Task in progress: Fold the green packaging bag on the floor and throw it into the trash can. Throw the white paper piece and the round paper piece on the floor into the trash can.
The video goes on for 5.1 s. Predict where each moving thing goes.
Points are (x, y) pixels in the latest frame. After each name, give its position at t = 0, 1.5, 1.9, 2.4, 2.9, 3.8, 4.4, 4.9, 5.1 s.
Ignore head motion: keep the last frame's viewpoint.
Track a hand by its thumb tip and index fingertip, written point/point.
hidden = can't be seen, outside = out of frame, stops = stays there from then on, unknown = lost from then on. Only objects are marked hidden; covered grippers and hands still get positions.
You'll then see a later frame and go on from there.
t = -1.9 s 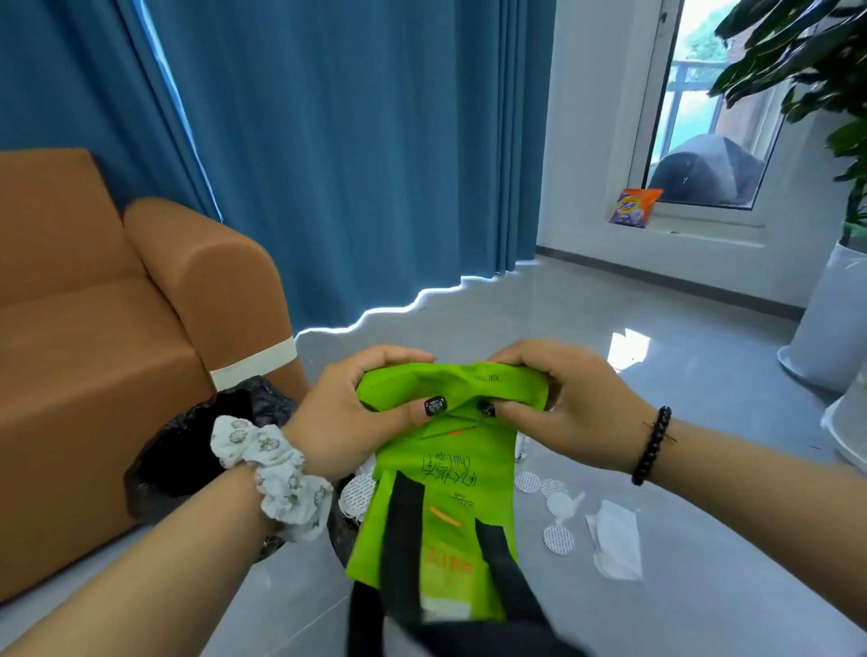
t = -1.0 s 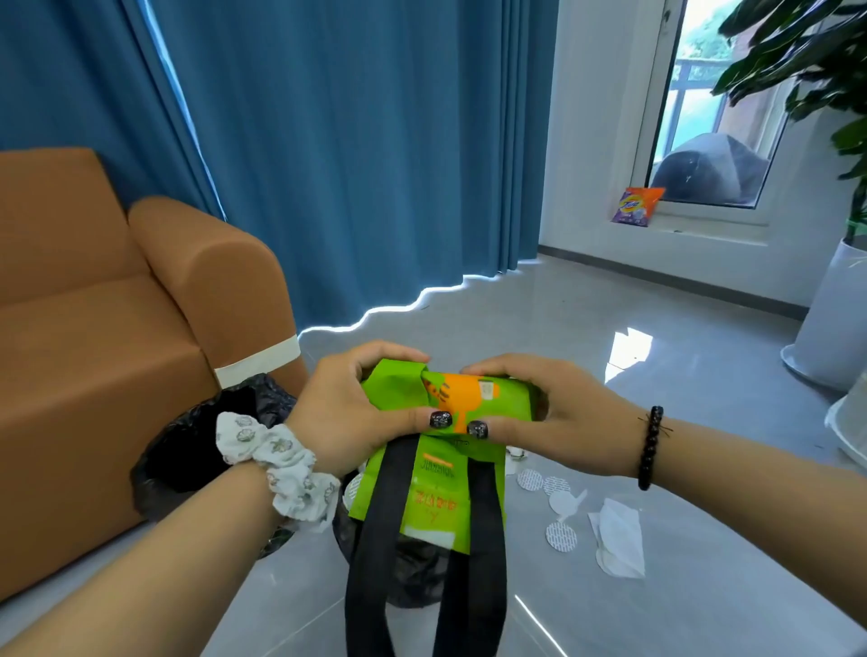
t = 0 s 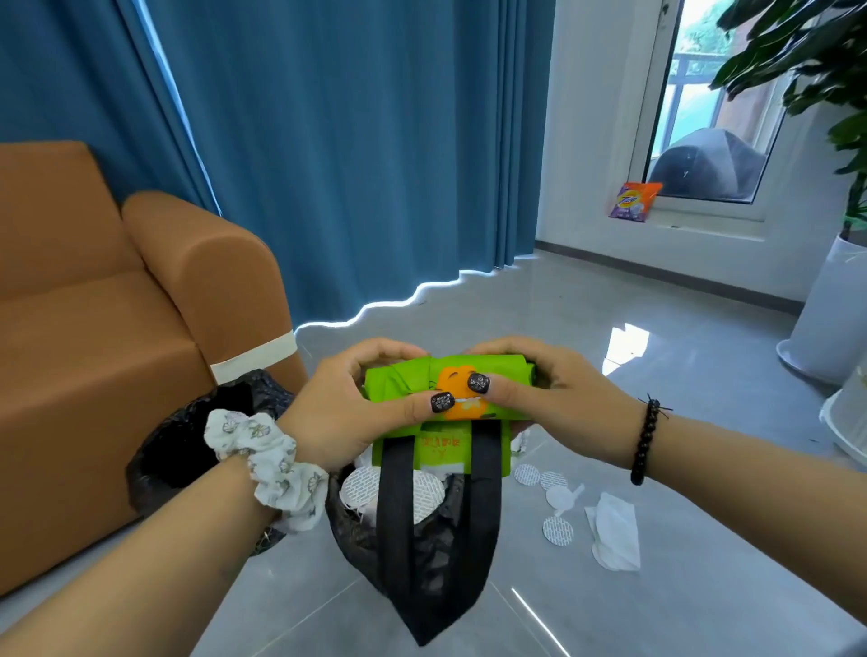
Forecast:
green packaging bag with black handles: (447, 406) (439, 381) (416, 400) (365, 467) (368, 504) (377, 488) stops
left hand: (437, 407)/(431, 360) (427, 389)/(425, 359) (400, 410)/(393, 386) (348, 506)/(329, 504) (352, 515)/(349, 498) (336, 534)/(333, 534) (448, 483)/(465, 485) (567, 531)/(574, 531) (583, 548)/(590, 546)
right hand: (481, 381)/(461, 362) (478, 363)/(474, 331) (433, 397)/(445, 378) (371, 470)/(361, 441) (372, 502)/(359, 498) (387, 465)/(371, 476) (547, 495)/(537, 487) (630, 555)/(630, 552) (634, 549)/(650, 549)

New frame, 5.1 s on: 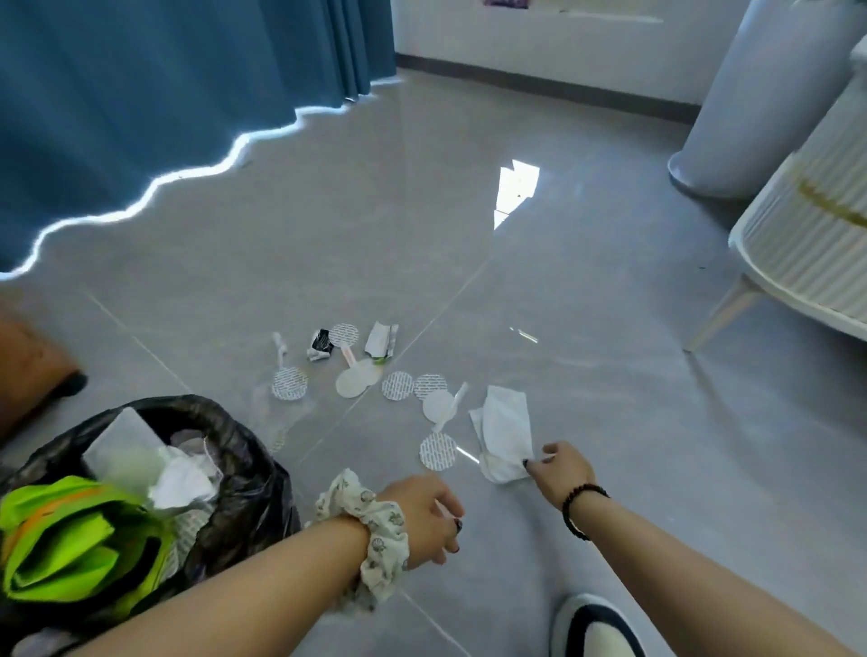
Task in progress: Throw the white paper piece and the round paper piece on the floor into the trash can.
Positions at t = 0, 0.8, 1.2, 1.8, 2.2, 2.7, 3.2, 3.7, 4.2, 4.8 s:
white paper tissue: (505, 429) (515, 497) (489, 524) (240, 499) (133, 447) (211, 485) (127, 464) stops
plain white round paper piece: (496, 467) (496, 467) (496, 467) (484, 470) (476, 471) (497, 497) (442, 484) (238, 414) (118, 426) (118, 426)
left hand: (454, 519)/(464, 513) (480, 519)/(463, 476) (493, 551)/(478, 479) (159, 530)/(173, 508) (84, 466)/(111, 447) (198, 527)/(209, 520) (140, 492)/(151, 469) (101, 429)/(117, 392) (232, 501)/(258, 461) (235, 473)/(267, 483)
right hand: (525, 464)/(543, 453) (541, 518)/(534, 514) (520, 541)/(518, 537) (400, 506)/(386, 495) (471, 494)/(482, 465) (494, 518)/(509, 489) (445, 473)/(439, 467) (204, 389)/(192, 389) (343, 361)/(328, 363) (437, 464)/(417, 446)

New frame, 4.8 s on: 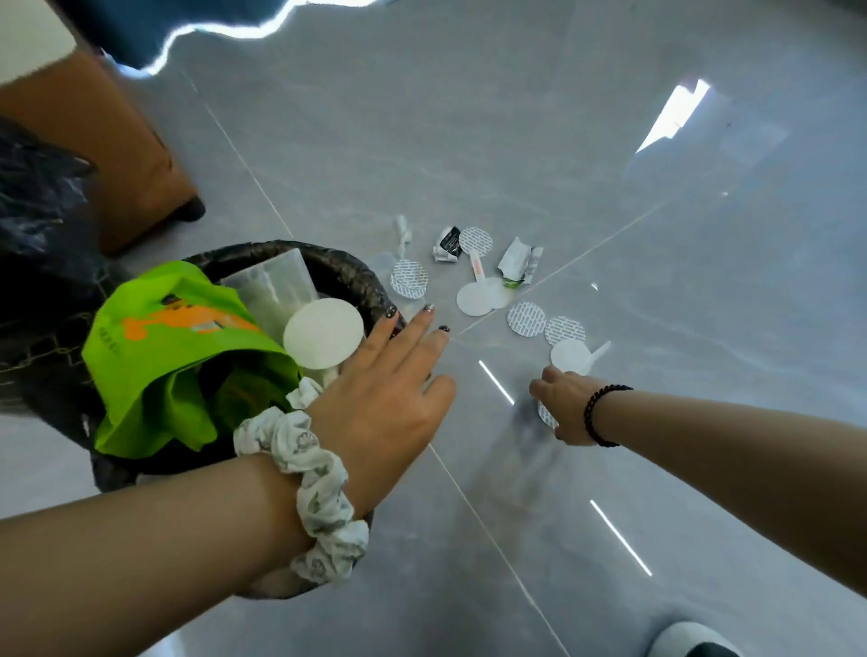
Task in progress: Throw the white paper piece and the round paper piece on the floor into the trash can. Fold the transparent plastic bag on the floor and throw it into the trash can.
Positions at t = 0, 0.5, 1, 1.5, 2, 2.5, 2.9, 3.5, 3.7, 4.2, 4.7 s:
printed round paper piece: (549, 413) (550, 413) (567, 433) (568, 443) (539, 418) (364, 307) (79, 433) stops
transparent plastic bag: (400, 295) (400, 295) (400, 295) (382, 297) (447, 356) (228, 136) outside hidden hidden hidden hidden
left hand: (393, 377)/(412, 395) (440, 362)/(430, 340) (419, 327)/(402, 310) (418, 354)/(411, 319) (440, 338)/(455, 333) (166, 47)/outside outside unknown
right hand: (565, 424)/(542, 394) (568, 416)/(535, 388) (556, 428)/(575, 416) (558, 436)/(576, 428) (527, 409)/(546, 410) (417, 277)/(409, 281) (278, 297)/(257, 275) unknown

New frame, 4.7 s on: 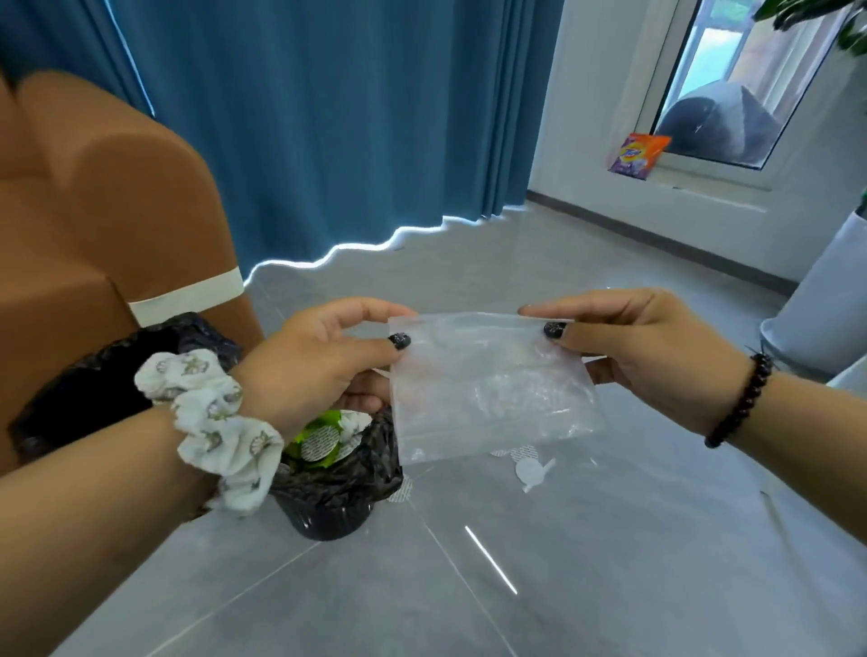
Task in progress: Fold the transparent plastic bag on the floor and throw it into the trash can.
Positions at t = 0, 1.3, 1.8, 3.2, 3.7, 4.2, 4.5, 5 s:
transparent plastic bag: (490, 383) (451, 397) (449, 395) (449, 404) (439, 418) (445, 419) (443, 451) (466, 454)
left hand: (409, 347)/(424, 319) (401, 333)/(400, 330) (402, 355)/(401, 340) (432, 367)/(429, 356) (455, 397)/(442, 379) (444, 393)/(446, 361) (441, 415)/(447, 394) (489, 439)/(463, 394)
right hand: (549, 341)/(520, 319) (505, 372)/(489, 351) (507, 368)/(486, 362) (489, 364)/(469, 370) (487, 383)/(466, 368) (481, 378)/(473, 369) (469, 396)/(462, 383) (482, 412)/(475, 398)

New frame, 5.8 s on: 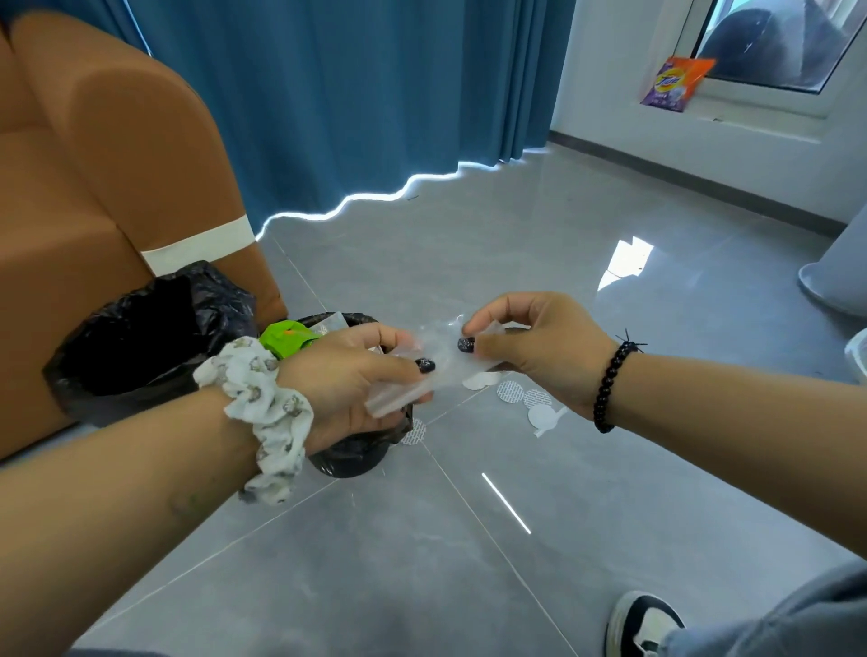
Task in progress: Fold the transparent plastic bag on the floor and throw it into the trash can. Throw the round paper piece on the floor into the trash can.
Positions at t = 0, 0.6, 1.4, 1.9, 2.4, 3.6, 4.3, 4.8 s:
transparent plastic bag: (433, 363) (331, 380) (368, 357) stops
bunch of round paper pieces with a paper strip: (540, 410) (540, 410) (540, 410) (540, 410) (536, 408) (549, 419) (508, 394) (514, 398)
bunch of printed round paper pieces: (446, 372) (446, 372) (446, 372) (446, 372) (446, 372) (454, 403) (469, 398) (445, 376)
left hand: (422, 376)/(428, 351) (314, 372)/(318, 374) (384, 412)/(366, 413) (390, 404)/(381, 369) (440, 417)/(454, 394) (465, 395)/(454, 396) (479, 391)/(464, 372) (450, 377)/(435, 357)
right hand: (469, 350)/(464, 340) (453, 433)/(433, 427) (572, 434)/(563, 415) (564, 436)/(545, 412) (545, 427)/(530, 397) (542, 418)/(544, 405) (517, 395)/(507, 376) (508, 399)/(516, 378)

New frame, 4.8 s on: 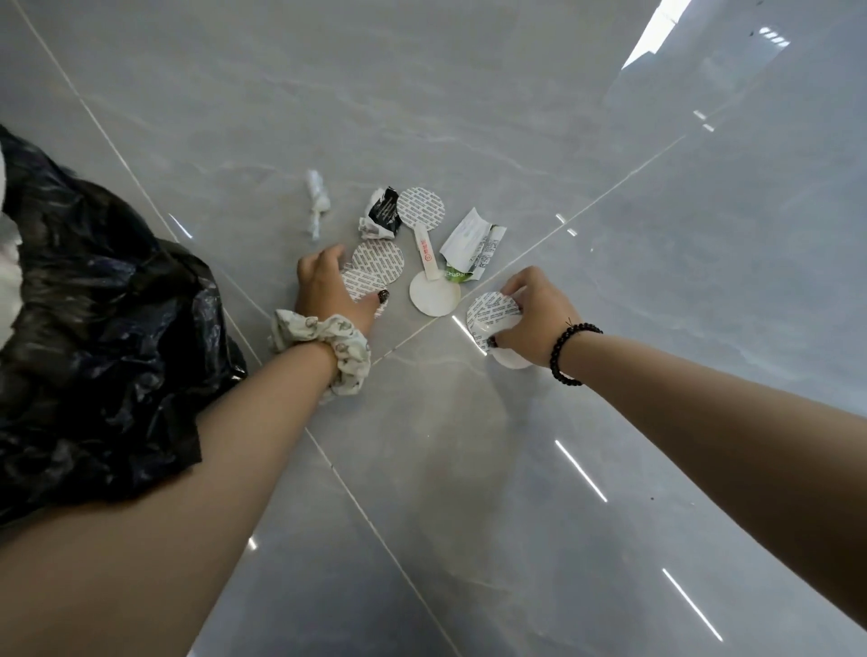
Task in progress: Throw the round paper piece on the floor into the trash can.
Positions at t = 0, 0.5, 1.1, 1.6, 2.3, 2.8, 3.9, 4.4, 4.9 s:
bunch of round paper pieces with a paper strip: (497, 325) (497, 330) (446, 286) outside outside stops
bunch of printed round paper pieces: (370, 274) (357, 278) (376, 424) hidden outside outside outside outside outside
left hand: (375, 289)/(341, 245) (359, 293)/(316, 294) (363, 428)/(364, 433) unknown
right hand: (486, 337)/(504, 295) (494, 334)/(499, 308) (442, 252)/(455, 233) outside outside (211, 293)/(175, 292) outside unknown

